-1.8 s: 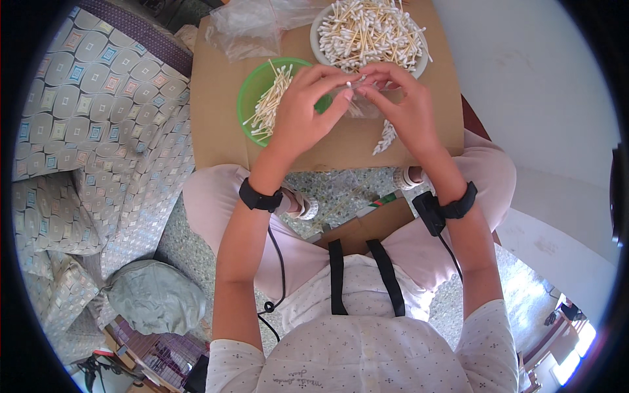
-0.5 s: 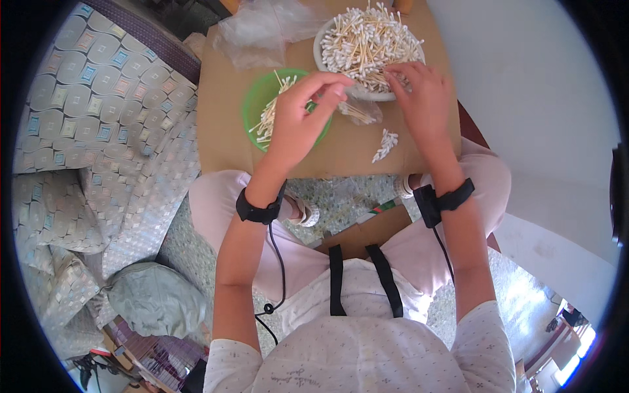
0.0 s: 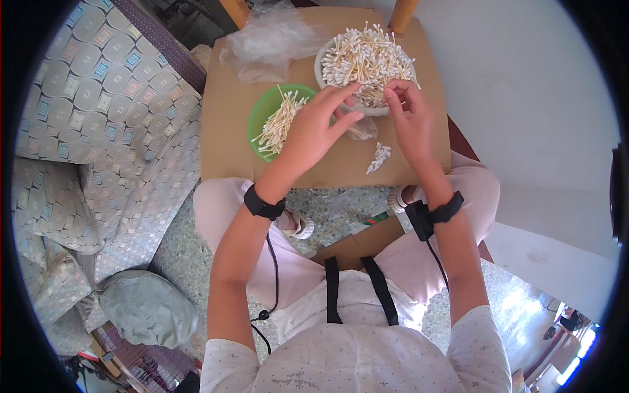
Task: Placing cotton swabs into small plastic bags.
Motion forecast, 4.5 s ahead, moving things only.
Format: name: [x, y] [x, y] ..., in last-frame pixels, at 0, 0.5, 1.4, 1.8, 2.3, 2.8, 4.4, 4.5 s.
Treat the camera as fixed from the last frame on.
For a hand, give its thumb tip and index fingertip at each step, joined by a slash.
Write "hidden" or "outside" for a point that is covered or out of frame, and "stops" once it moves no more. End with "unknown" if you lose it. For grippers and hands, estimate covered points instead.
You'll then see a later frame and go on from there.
wooden cotton swab: hidden [361, 110] [350, 96] [363, 95] [359, 96] [363, 94] [352, 91] [354, 92]
left hand: [361, 118]/[363, 88] [357, 117]/[354, 112] [347, 100]/[347, 97] [353, 104]/[350, 101] [354, 108]/[349, 104] [355, 107]/[356, 101] [334, 107]/[333, 102] [337, 109]/[335, 104]
right hand: [386, 92]/[386, 88] [368, 113]/[366, 108] [363, 105]/[363, 97] [368, 97]/[367, 90] [368, 97]/[365, 87] [368, 93]/[365, 82] [357, 96]/[351, 89] [359, 97]/[352, 89]

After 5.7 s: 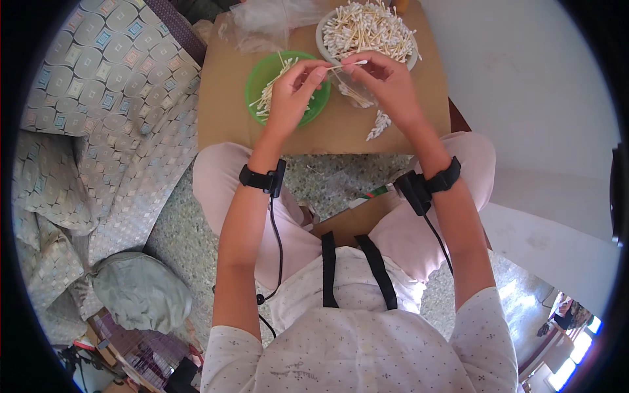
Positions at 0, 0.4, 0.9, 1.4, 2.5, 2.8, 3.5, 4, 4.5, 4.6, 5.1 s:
wooden cotton swab: [342, 66] [346, 65] [326, 68] [335, 48] [366, 48] [367, 58] [350, 56] [355, 52] [360, 52] [349, 51] [353, 49]
left hand: [321, 70]/[328, 71] [339, 83]/[340, 82] [312, 68]/[312, 67] [321, 51]/[319, 50] [348, 55]/[346, 49] [358, 74]/[354, 68] [348, 54]/[342, 51] [342, 61]/[338, 57] [345, 65]/[344, 62] [340, 58]/[340, 55] [344, 54]/[343, 49]
right hand: [349, 70]/[344, 63] [351, 60]/[343, 60] [343, 75]/[341, 74] [357, 51]/[342, 56] [379, 53]/[372, 45] [374, 57]/[368, 52] [349, 75]/[345, 75] [369, 55]/[364, 53] [366, 56]/[364, 50] stops

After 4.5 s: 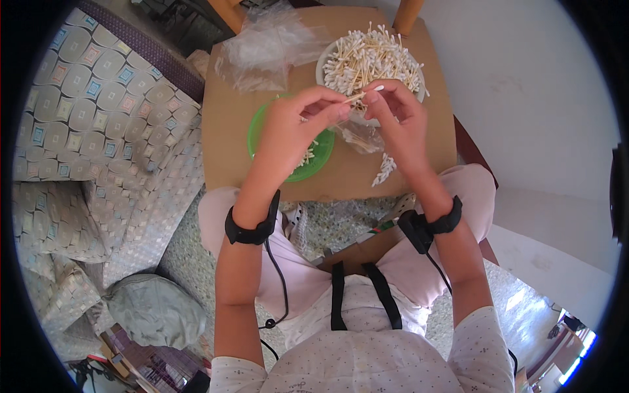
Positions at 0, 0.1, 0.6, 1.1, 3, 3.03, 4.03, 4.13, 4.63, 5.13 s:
small clear plastic bag of cotton swabs: [360, 136] [360, 136] [360, 136] [360, 136] [352, 121] [351, 120] [350, 97] [348, 95] [341, 94] [335, 93]
wooden cotton swab: [359, 95] [347, 95] [352, 95] [334, 86] [345, 101] [345, 101] hidden hidden hidden hidden
left hand: [344, 113]/[343, 107] [338, 105]/[339, 100] [342, 103]/[341, 95] [326, 87]/[330, 83] [336, 107]/[341, 99] [336, 105]/[343, 97] [332, 90]/[327, 82] [329, 88]/[324, 80] [327, 87]/[327, 71] [323, 82]/[324, 71]
right hand: [366, 100]/[364, 92] [363, 101]/[360, 93] [363, 103]/[359, 94] [354, 111]/[353, 88] [354, 110]/[359, 103] [355, 108]/[358, 101] [342, 119]/[342, 87] [343, 119]/[342, 92] [345, 115]/[335, 105] [351, 106]/[335, 93]

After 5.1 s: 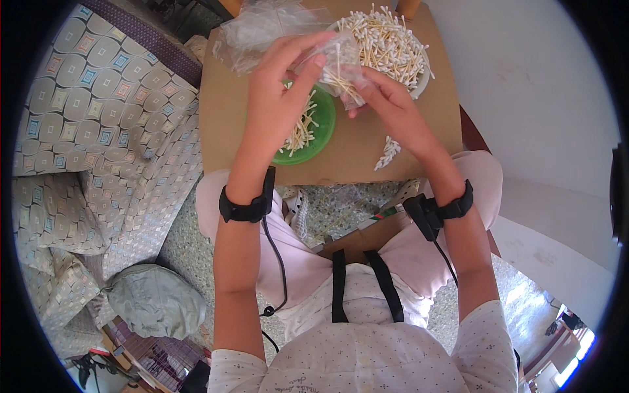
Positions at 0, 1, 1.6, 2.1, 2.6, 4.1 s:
small clear plastic bag of cotton swabs: [339, 72] [335, 69] [338, 68] [335, 110] [350, 121] [352, 119]
left hand: [326, 60]/[328, 49] [319, 53]/[318, 47] [322, 59]/[320, 44] [337, 96]/[336, 86] [355, 108]/[348, 97] [361, 97]/[362, 83]
right hand: [356, 86]/[338, 73] [352, 89]/[338, 79] [354, 88]/[341, 74] [377, 74]/[381, 57] [379, 72]/[382, 57] [372, 72]/[368, 62]

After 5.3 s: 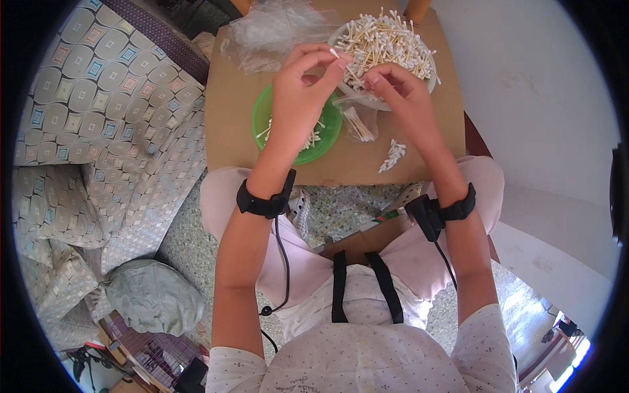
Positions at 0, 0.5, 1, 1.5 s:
wooden cotton swab: [350, 69] [360, 65] [427, 58] [439, 65]
left hand: [345, 67]/[346, 61] [349, 65]/[355, 61] [372, 99]/[366, 86] [387, 169]/[407, 152]
right hand: [368, 82]/[363, 78] [374, 75]/[374, 71] [432, 57]/[428, 48] [442, 59]/[437, 47]

